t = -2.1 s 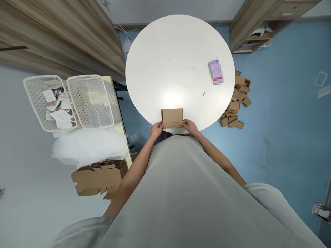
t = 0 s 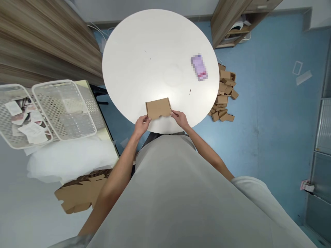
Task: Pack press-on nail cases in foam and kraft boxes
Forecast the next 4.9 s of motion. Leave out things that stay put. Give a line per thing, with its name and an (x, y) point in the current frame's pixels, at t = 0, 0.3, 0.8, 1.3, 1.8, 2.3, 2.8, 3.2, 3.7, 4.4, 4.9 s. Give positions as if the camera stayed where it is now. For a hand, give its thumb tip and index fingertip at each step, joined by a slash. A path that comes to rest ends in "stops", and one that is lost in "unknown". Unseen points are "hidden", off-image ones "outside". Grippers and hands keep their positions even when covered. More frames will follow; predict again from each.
folded kraft box: (159, 108) (164, 109) (171, 114) (170, 113) (173, 117) (195, 124) (219, 129) (235, 125) (252, 114) hidden hidden
left hand: (150, 119)/(151, 116) (154, 116)/(155, 116) (161, 116)/(160, 117) (160, 115)/(156, 112) (167, 120)/(163, 117) (191, 130)/(188, 130) (216, 135)/(212, 128) (233, 131)/(232, 126) (249, 127)/(248, 123) (239, 125)/(239, 125) (201, 141)/(199, 140)
right hand: (169, 112)/(168, 111) (177, 110)/(175, 111) (181, 112)/(183, 113) (181, 111)/(182, 112) (184, 115)/(182, 110) (208, 127)/(206, 122) (232, 137)/(231, 134) (248, 128)/(246, 128) (254, 124)/(251, 120) (240, 122)/(236, 119) (203, 143)/(199, 138)

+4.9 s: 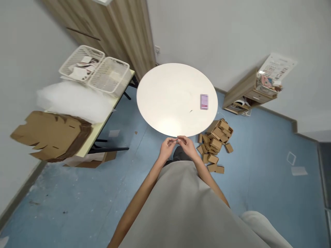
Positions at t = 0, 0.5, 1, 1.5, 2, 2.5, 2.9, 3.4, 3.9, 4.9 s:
clear plastic nail case: hidden hidden hidden hidden hidden (121, 80) (114, 73) (132, 82) (138, 85) (139, 87)
left hand: (177, 140)/(176, 141) (138, 121)/(138, 124) (119, 104)/(121, 108) (112, 77)/(116, 74) (118, 79)/(123, 81) (122, 86)/(122, 80) (118, 79)/(113, 71) (133, 84)/(132, 83) (136, 88)/(138, 85) (136, 90)/(140, 86)
right hand: (177, 139)/(177, 138) (140, 116)/(141, 117) (134, 104)/(135, 106) (126, 87)/(131, 92) (127, 85)/(133, 91) (130, 86)/(134, 91) (131, 85)/(135, 90) (130, 79)/(137, 85) (134, 84)/(143, 87) (138, 83)/(146, 88)

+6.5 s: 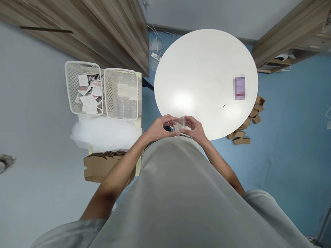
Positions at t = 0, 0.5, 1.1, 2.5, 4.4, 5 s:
clear plastic nail case: (179, 125) (180, 117) (179, 118) (176, 114) (174, 106) (174, 106)
left hand: (181, 134)/(182, 120) (183, 129)/(179, 109) (180, 129)/(171, 106) (173, 113)/(172, 110) (94, 99)/(91, 96) (101, 99)/(91, 96)
right hand: (179, 131)/(180, 119) (181, 129)/(186, 111) (192, 123)/(195, 120) (181, 114)/(181, 116) (134, 106)/(141, 108) (94, 102)/(106, 104)

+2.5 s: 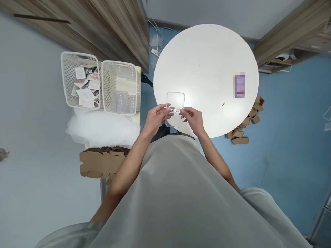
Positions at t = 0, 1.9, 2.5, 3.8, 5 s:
clear plastic nail case: (175, 110) (173, 102) stops
press-on nail card: hidden hidden (91, 86) (182, 112) (173, 109)
left hand: (172, 107)/(171, 105) (91, 92)/(88, 89) (99, 93)/(88, 89) (181, 115)/(178, 109) (166, 108)/(166, 106)
right hand: (180, 109)/(180, 112) (132, 100)/(139, 102) (89, 93)/(102, 96) (183, 109)/(183, 112) (175, 108)/(176, 109)

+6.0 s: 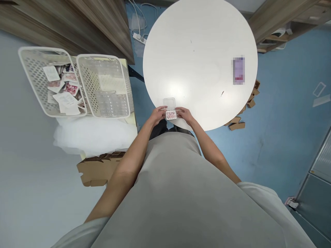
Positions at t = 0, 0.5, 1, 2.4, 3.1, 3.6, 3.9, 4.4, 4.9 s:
clear plastic nail case: (170, 110) (175, 115) (179, 110) (168, 93) (170, 90) stops
press-on nail card: (171, 115) (175, 115) (179, 110) (168, 93) (169, 91) stops
left hand: (168, 109)/(168, 107) (170, 110)/(171, 106) (177, 113)/(174, 111) (155, 115)/(154, 113) (146, 130)/(146, 128) (123, 139)/(110, 134) (125, 132)/(110, 128) (114, 133)/(114, 134) (107, 135)/(111, 134)
right hand: (175, 111)/(175, 110) (182, 110)/(179, 108) (183, 110)/(184, 103) (168, 96)/(173, 100) (168, 101)/(168, 101) (161, 118)/(164, 117) (156, 123)/(160, 121) (146, 129)/(152, 126) (147, 134)/(153, 130)

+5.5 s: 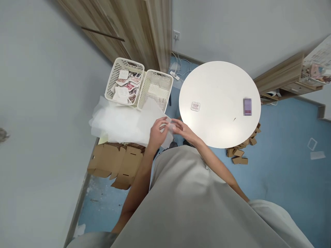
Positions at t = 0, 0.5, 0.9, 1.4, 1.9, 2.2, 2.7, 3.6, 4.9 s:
clear plastic nail case: (195, 107) (195, 107) (195, 107) (195, 107) (195, 106) (195, 106) (206, 123) (205, 123) hidden
press-on nail card: (195, 107) (195, 107) (195, 107) (195, 107) (195, 106) (195, 106) (206, 123) (205, 123) hidden
white foam sheet: (156, 118) (205, 111) (212, 117) (210, 119) (212, 121) (209, 121) (209, 120) (209, 116) (204, 116)
left hand: (168, 125)/(169, 124) (209, 131)/(214, 121) (202, 126)/(207, 124) (198, 127)/(202, 124) (192, 111)/(193, 101) (193, 110)/(194, 103) (203, 128)/(207, 119) (202, 124)/(201, 119) (199, 121)/(198, 122)
right hand: (172, 127)/(170, 120) (221, 118)/(214, 118) (222, 124)/(217, 124) (218, 122)/(216, 124) (221, 123)/(219, 127) (221, 127)/(220, 128) (221, 126)/(219, 128) (216, 124)/(215, 125) (206, 120)/(207, 123)

